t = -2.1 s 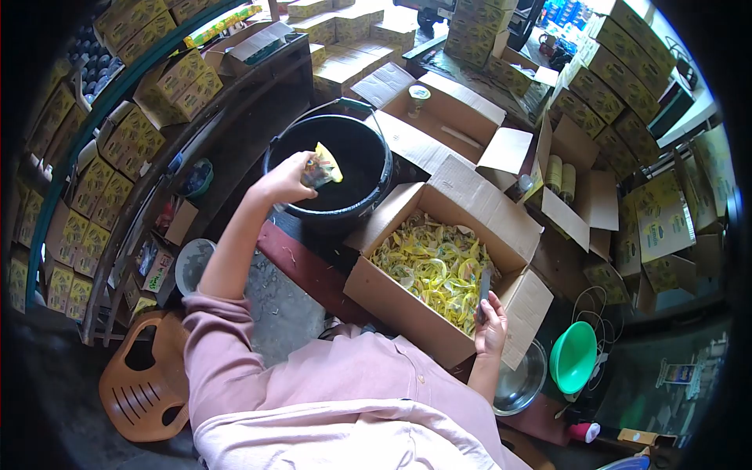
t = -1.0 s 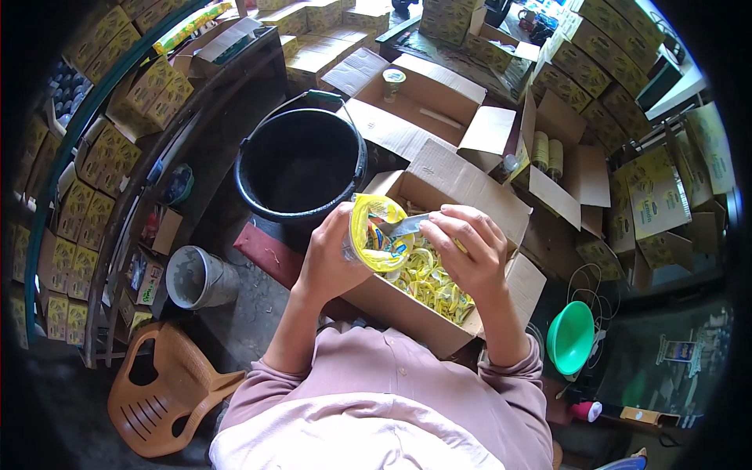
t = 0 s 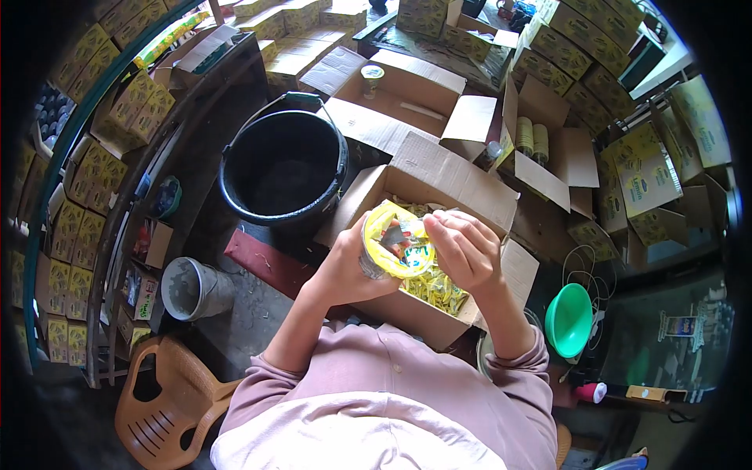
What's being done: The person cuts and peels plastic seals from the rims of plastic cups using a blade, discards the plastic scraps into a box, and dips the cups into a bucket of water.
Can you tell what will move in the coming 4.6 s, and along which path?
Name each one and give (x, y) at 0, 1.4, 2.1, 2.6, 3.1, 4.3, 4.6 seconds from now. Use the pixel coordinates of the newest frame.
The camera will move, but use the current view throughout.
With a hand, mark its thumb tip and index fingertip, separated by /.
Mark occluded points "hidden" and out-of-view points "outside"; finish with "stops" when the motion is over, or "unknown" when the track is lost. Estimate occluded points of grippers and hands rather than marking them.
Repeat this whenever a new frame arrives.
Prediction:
clear plastic cup with yellow seal: (392, 242) (416, 227) (428, 240) (441, 257) (438, 238) (424, 229) (421, 231)
flat metal blade: (405, 231) (437, 227) (442, 232) (458, 234) (458, 224) (441, 220) (440, 219)
left hand: (400, 279)/(393, 222) (415, 257)/(408, 202) (423, 270)/(419, 216) (426, 297)/(446, 266) (431, 268)/(440, 215) (425, 257)/(414, 203) (426, 249)/(412, 207)
right hand: (426, 239)/(424, 216) (464, 229)/(470, 205) (465, 227)/(477, 208) (476, 234)/(482, 214) (479, 228)/(488, 202) (470, 231)/(478, 205) (458, 230)/(461, 202)

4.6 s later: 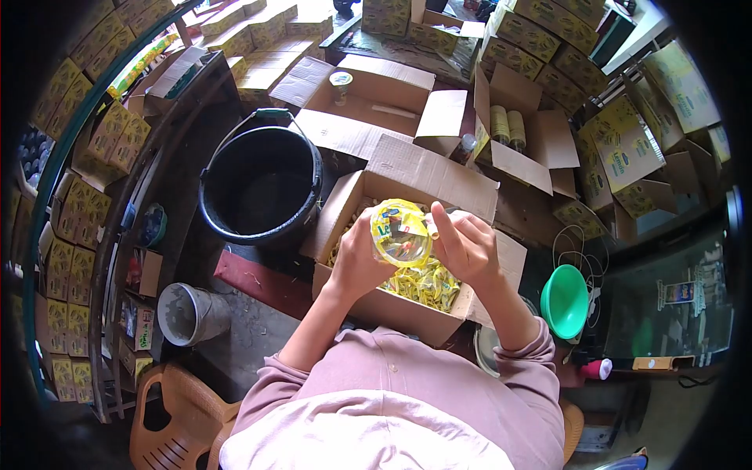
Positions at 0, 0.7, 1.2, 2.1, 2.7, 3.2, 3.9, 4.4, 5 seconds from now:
clear plastic cup with yellow seal: (399, 234) (396, 227) (395, 230) (404, 241) (395, 227) (381, 226) (388, 235) (394, 247) (405, 254)
flat metal blade: (414, 221) (411, 219) (427, 215) (427, 234) (445, 224) (426, 270) (417, 235) (415, 241) (429, 234)
left hand: (407, 251)/(387, 211) (403, 252)/(392, 202) (401, 257)/(393, 209) (405, 267)/(401, 217) (398, 250)/(389, 213) (389, 248)/(380, 211) (395, 261)/(388, 211) (402, 272)/(395, 223) (403, 284)/(411, 229)
right hand: (434, 230)/(432, 202) (435, 218)/(437, 178) (447, 222)/(440, 209) (444, 239)/(444, 236) (452, 243)/(459, 195) (441, 277)/(449, 211) (443, 247)/(439, 236) (435, 247)/(431, 240) (434, 246)/(437, 224)

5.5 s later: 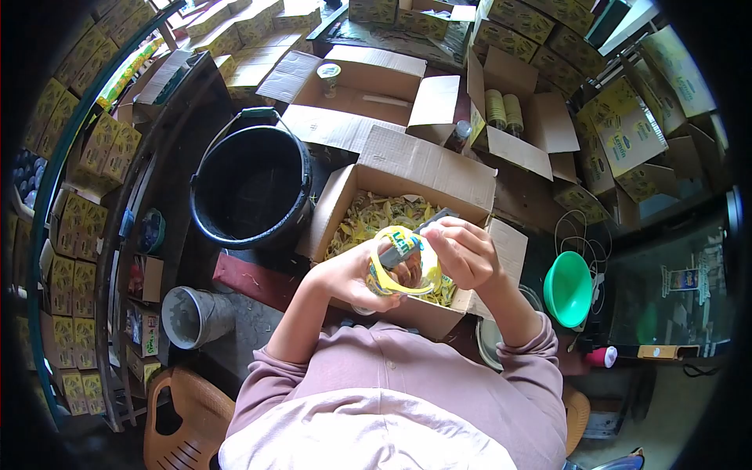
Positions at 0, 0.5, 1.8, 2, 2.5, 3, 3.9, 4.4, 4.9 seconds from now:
clear plastic cup with yellow seal: (398, 264) (397, 275) (346, 257) (313, 242) (222, 239) (228, 211) (233, 199) (235, 193) (252, 197)
flat metal blade: (419, 234) (428, 227) (426, 277) (419, 258) (301, 211) (264, 191) (271, 190) (263, 192) (255, 194)
left hand: (395, 308)/(409, 279) (379, 311)/(417, 299) (338, 304)/(367, 239) (326, 279)/(313, 209) (255, 257)/(199, 217) (247, 231)/(217, 187) (257, 225)/(224, 178) (251, 214)/(225, 179) (275, 225)/(246, 195)
right hand: (425, 247)/(425, 225) (418, 251)/(421, 236) (455, 274)/(437, 228) (434, 265)/(424, 253) (305, 225)/(302, 216) (266, 208)/(264, 192) (271, 203)/(271, 193) (262, 205)/(262, 197) (252, 206)/(256, 200)

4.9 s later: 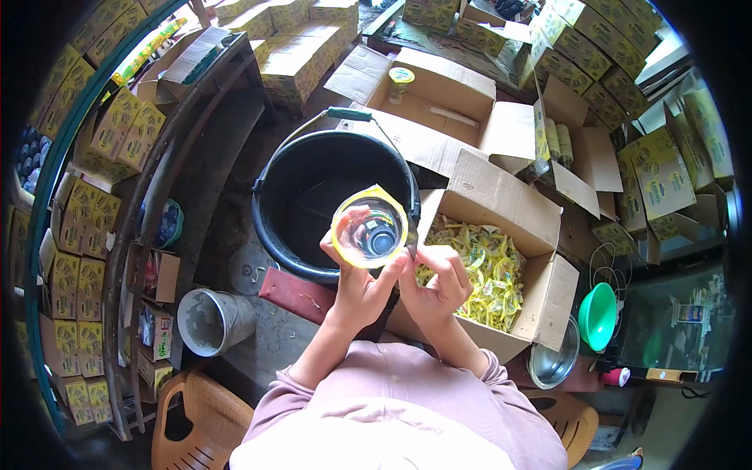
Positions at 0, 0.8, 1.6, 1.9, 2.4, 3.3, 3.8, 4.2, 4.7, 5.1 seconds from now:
clear plastic cup with yellow seal: (370, 229) (374, 230) (379, 234) (384, 235) (387, 235) (492, 295) (514, 297) (516, 292) (510, 293) (508, 299)
flat metal blade: (412, 241) (415, 234) (422, 228) (432, 220) (428, 231) (533, 284) (551, 283) (549, 280) (546, 283) (544, 285)
left hand: (397, 265)/(364, 226) (396, 253)/(351, 221) (400, 266)/(369, 225) (405, 267)/(373, 224) (405, 265)/(376, 222) (501, 324)/(479, 283) (517, 325)/(502, 282) (516, 321)/(509, 274) (509, 324)/(504, 275) (502, 330)/(506, 276)
right hand: (403, 254)/(419, 250) (404, 245)/(420, 237) (415, 248)/(425, 240) (424, 239)/(433, 233) (422, 249)/(430, 244) (525, 298)/(536, 296) (545, 296)/(555, 293) (546, 295)/(556, 293) (542, 296)/(551, 294) (539, 299)/(550, 296)

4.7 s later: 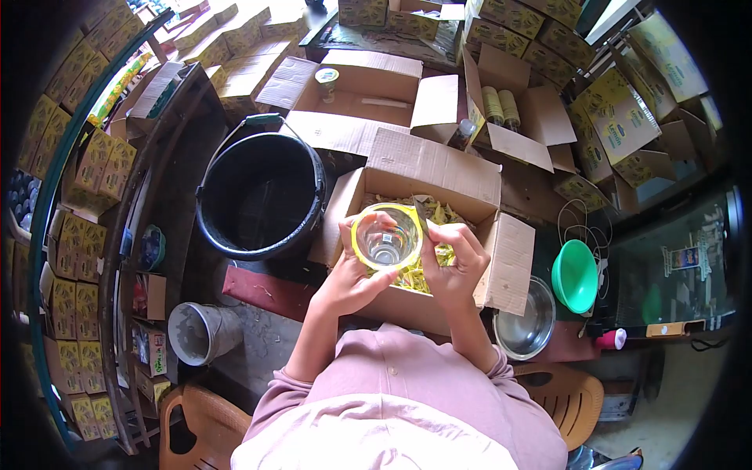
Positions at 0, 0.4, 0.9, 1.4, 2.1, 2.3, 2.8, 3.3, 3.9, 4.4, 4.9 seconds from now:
left hand: (396, 272)/(372, 219) (388, 278)/(373, 220) (394, 288)/(383, 227) (397, 260)/(382, 210) (397, 269)/(390, 217) (398, 269)/(392, 221) (399, 278)/(401, 229) (411, 269)/(395, 223) (405, 256)/(389, 212) (414, 262)/(394, 219) (411, 261)/(392, 219)

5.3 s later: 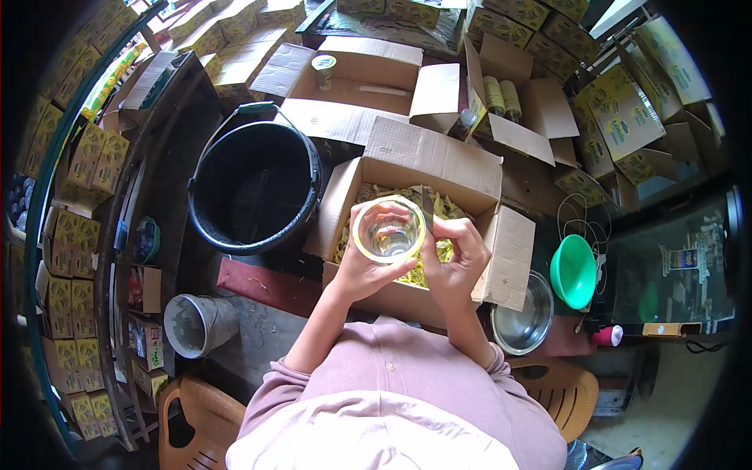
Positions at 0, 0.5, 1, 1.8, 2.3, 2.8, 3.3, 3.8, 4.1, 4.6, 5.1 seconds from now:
clear plastic cup with yellow seal: (389, 231) (391, 235) (395, 249) (398, 235) (397, 245) (396, 246) (392, 244) (396, 252) (403, 261) (404, 261) (396, 242)
flat metal blade: (428, 210) (430, 214) (427, 218) (435, 222) (433, 225) (442, 227) (432, 241) (439, 236) stops
left hand: (415, 258)/(389, 210) (414, 265)/(395, 210) (411, 280)/(405, 222) (418, 263)/(397, 210) (410, 274)/(406, 223) (419, 274)/(408, 224) (416, 270)/(399, 221) (417, 280)/(408, 232) (419, 289)/(415, 240) (417, 290)/(408, 234) (420, 269)/(398, 213)
right hand: (426, 231)/(432, 225) (427, 235)/(435, 232) (429, 238)/(435, 232) (433, 242)/(446, 221) (434, 245)/(439, 229) (435, 249)/(446, 234) (429, 256)/(435, 249) (437, 255)/(444, 251) stops

